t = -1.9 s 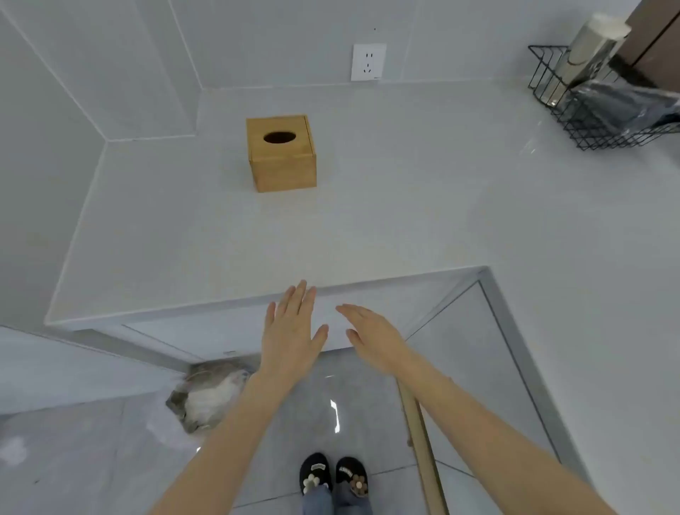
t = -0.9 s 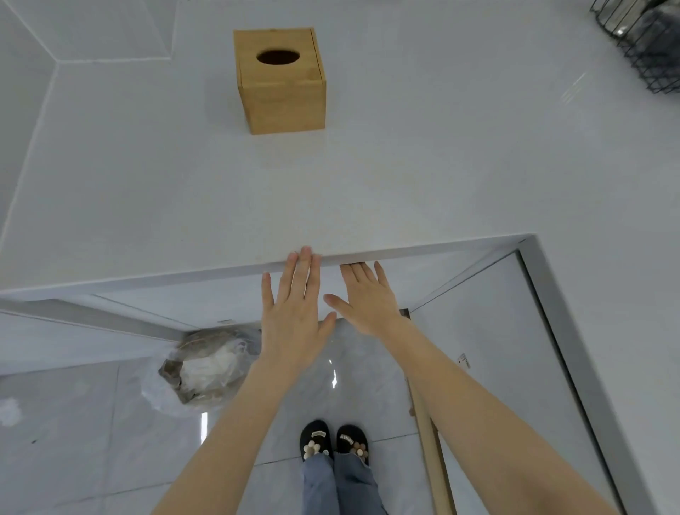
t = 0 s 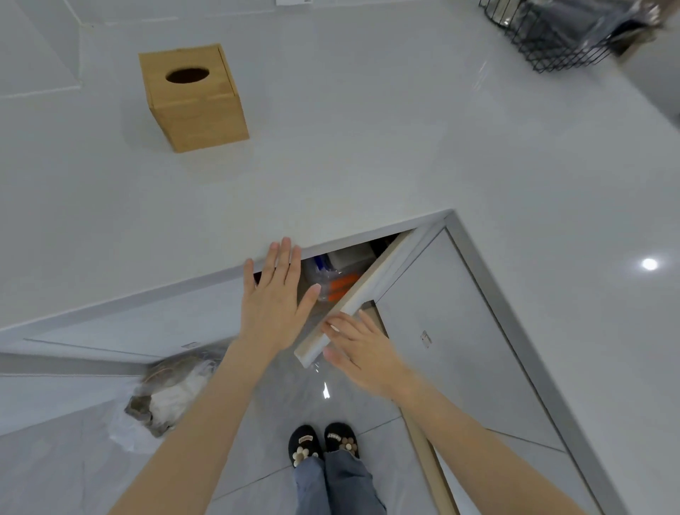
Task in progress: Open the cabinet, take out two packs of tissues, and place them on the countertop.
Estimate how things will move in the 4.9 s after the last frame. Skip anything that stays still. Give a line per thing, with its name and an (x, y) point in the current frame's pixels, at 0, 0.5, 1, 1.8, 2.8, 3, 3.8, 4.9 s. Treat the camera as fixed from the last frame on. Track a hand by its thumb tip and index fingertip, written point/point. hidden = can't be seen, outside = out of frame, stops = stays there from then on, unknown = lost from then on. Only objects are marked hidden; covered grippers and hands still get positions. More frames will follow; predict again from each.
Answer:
white cabinet door: (356, 297) (398, 319) (423, 315) (430, 322) (430, 322) (430, 322) (430, 322) hidden
clear plastic bag: hidden hidden hidden (357, 257) (361, 262) (372, 261) (475, 71) outside
white tissue stack: hidden hidden hidden hidden hidden hidden (344, 247) (314, 136)
white tissue stack: hidden hidden hidden (357, 253) (361, 262) (372, 265) (490, 186) (373, 79)
left hand: (319, 284)/(294, 242) (348, 277)/(314, 242) (370, 276)/(337, 240) (352, 262)/(338, 225) (353, 262)/(344, 223) (356, 266)/(341, 229) (313, 205)/(323, 193) (290, 123)/(280, 113)
right hand: (329, 346)/(321, 320) (415, 390)/(408, 351) (444, 376)/(460, 342) (360, 273)/(356, 276) (358, 275)/(360, 280) (374, 283)/(375, 284) (467, 211)/(448, 212) (372, 104)/(380, 80)

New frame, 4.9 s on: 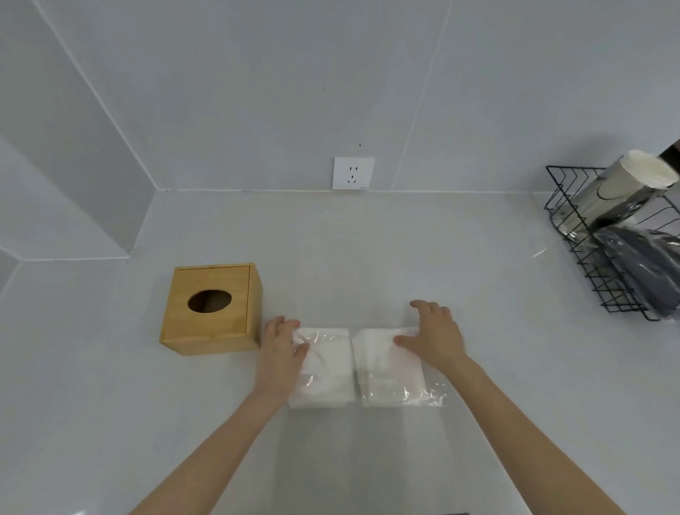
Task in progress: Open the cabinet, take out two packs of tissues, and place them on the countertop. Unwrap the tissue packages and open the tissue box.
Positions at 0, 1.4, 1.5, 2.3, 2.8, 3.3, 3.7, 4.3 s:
clear plastic bag: (361, 368) (346, 304) (347, 273) (339, 310) (339, 320) (346, 355) (349, 352) (349, 345)
white tissue stack: (323, 367) (314, 312) (315, 282) (310, 309) (309, 313) (310, 319) (312, 316) (314, 307)
white tissue stack: (389, 366) (380, 303) (375, 279) (367, 310) (369, 313) (372, 315) (372, 315) (372, 306)
left hand: (302, 343)/(297, 325) (298, 295)/(299, 280) (289, 265)/(290, 251) (292, 370)/(297, 329) (284, 381)/(293, 369) (299, 400)/(283, 411) (290, 370)/(298, 329) (299, 320)/(300, 292)
right hand: (396, 336)/(413, 303) (397, 295)/(394, 278) (403, 273)/(396, 261) (385, 336)/(387, 307) (400, 347)/(393, 342) (407, 398)/(402, 390) (406, 349)/(400, 312) (410, 321)/(401, 311)

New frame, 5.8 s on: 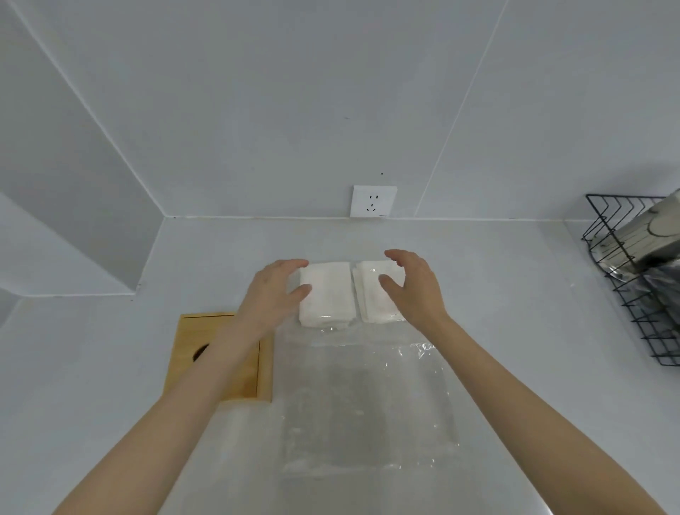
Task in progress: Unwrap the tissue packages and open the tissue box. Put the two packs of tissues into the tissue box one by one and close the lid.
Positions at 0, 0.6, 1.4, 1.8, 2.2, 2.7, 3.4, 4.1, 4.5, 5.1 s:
wooden tissue box with hinged lid: (218, 358) (225, 360) (214, 365) (216, 350) (219, 347) stops
left hand: (308, 282)/(307, 258) (209, 410)/(205, 350) (186, 360)/(192, 336) (180, 281)/(182, 300) (183, 272)/(183, 299) (258, 346)/(251, 312) (327, 452)/(329, 429) (330, 412)/(327, 423) (345, 416)/(348, 407) (340, 397)/(345, 387)
right hand: (384, 276)/(385, 253) (239, 410)/(239, 346) (227, 353)/(226, 329) (228, 278)/(230, 298) (228, 269)/(248, 294) (327, 354)/(323, 333) (376, 445)/(370, 426) (388, 430)/(379, 418) (349, 416)/(335, 388) (337, 367)/(339, 338)

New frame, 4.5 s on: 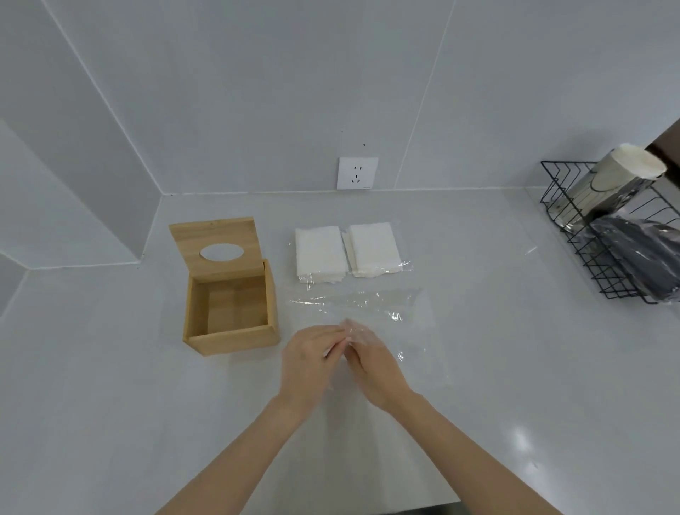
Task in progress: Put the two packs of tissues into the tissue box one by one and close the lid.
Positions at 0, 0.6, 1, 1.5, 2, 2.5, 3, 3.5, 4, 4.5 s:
white tissue stack: (320, 254) (320, 254) (320, 254) (320, 254) (320, 253) (316, 252) (317, 246) (316, 249) (321, 254) (349, 303)
left hand: (345, 341)/(347, 335) (341, 319)/(345, 312) (346, 324)/(342, 294) (301, 259)/(308, 272) (297, 257)/(308, 260) (295, 260)/(301, 263) (301, 264)/(307, 266) (301, 264)/(305, 266) (314, 312)/(300, 312) (305, 320)/(313, 321)
right hand: (348, 343)/(334, 328) (334, 310)/(334, 290) (350, 290)/(341, 283) (343, 268)/(352, 260) (334, 264)/(337, 275) (327, 266)/(339, 263) (324, 261)/(332, 260) (321, 259)/(330, 266) (325, 265)/(334, 260) (356, 314)/(353, 307)

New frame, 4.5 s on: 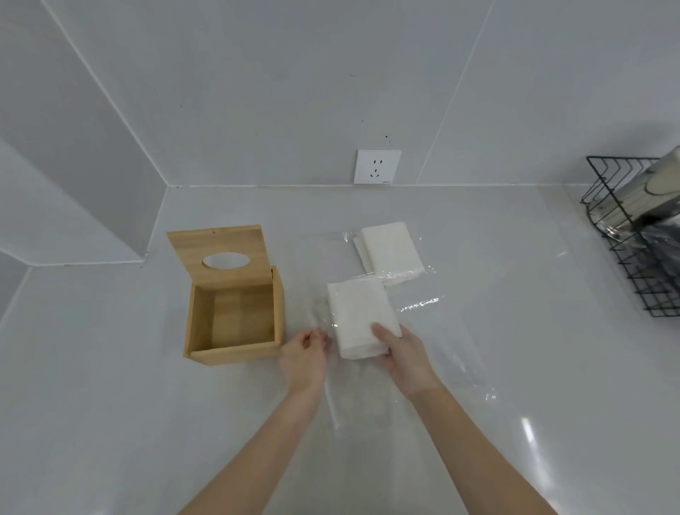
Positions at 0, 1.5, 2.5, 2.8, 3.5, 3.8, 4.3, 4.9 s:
clear plastic bag: (382, 319) (356, 320) (365, 323) stops
white tissue stack: (363, 316) (379, 370) (251, 306) (248, 307) (240, 305) (245, 313) (247, 316) (249, 319)
left hand: (315, 332)/(325, 333) (302, 389)/(304, 391) (214, 302)/(226, 287) (209, 303)/(221, 292) (194, 292)/(192, 287) (205, 299)/(204, 301) (208, 302)/(209, 312) (203, 308)/(202, 290)
right hand: (371, 329)/(368, 319) (417, 378)/(400, 363) (289, 281)/(280, 294) (271, 290)/(273, 288) (265, 281)/(273, 290) (262, 287)/(268, 291) (265, 339)/(268, 332) (279, 339)/(278, 323)

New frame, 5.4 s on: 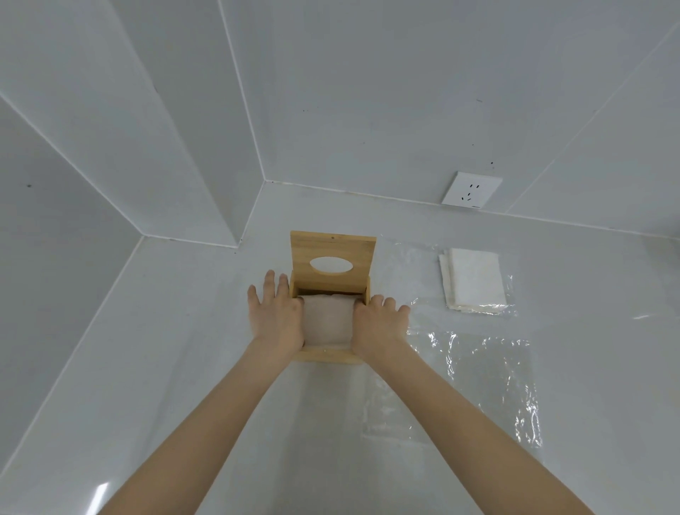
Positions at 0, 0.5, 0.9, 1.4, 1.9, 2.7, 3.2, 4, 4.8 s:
white tissue stack: (328, 321) (324, 318) (344, 334) (329, 322) stops
left hand: (295, 330)/(298, 301) (296, 331)/(295, 306) (372, 309)/(363, 307) (469, 420)/(467, 351) (463, 432)/(441, 408) (467, 398)/(463, 387) (511, 391)/(504, 384) (480, 310)/(454, 281) (433, 305)/(426, 286)
right hand: (369, 332)/(366, 310) (358, 335)/(354, 306) (441, 308)/(433, 298) (500, 359)/(492, 341) (489, 422)/(484, 393) (480, 432)/(460, 407) (457, 354)/(471, 334) (481, 315)/(510, 299) (470, 290)/(491, 290)

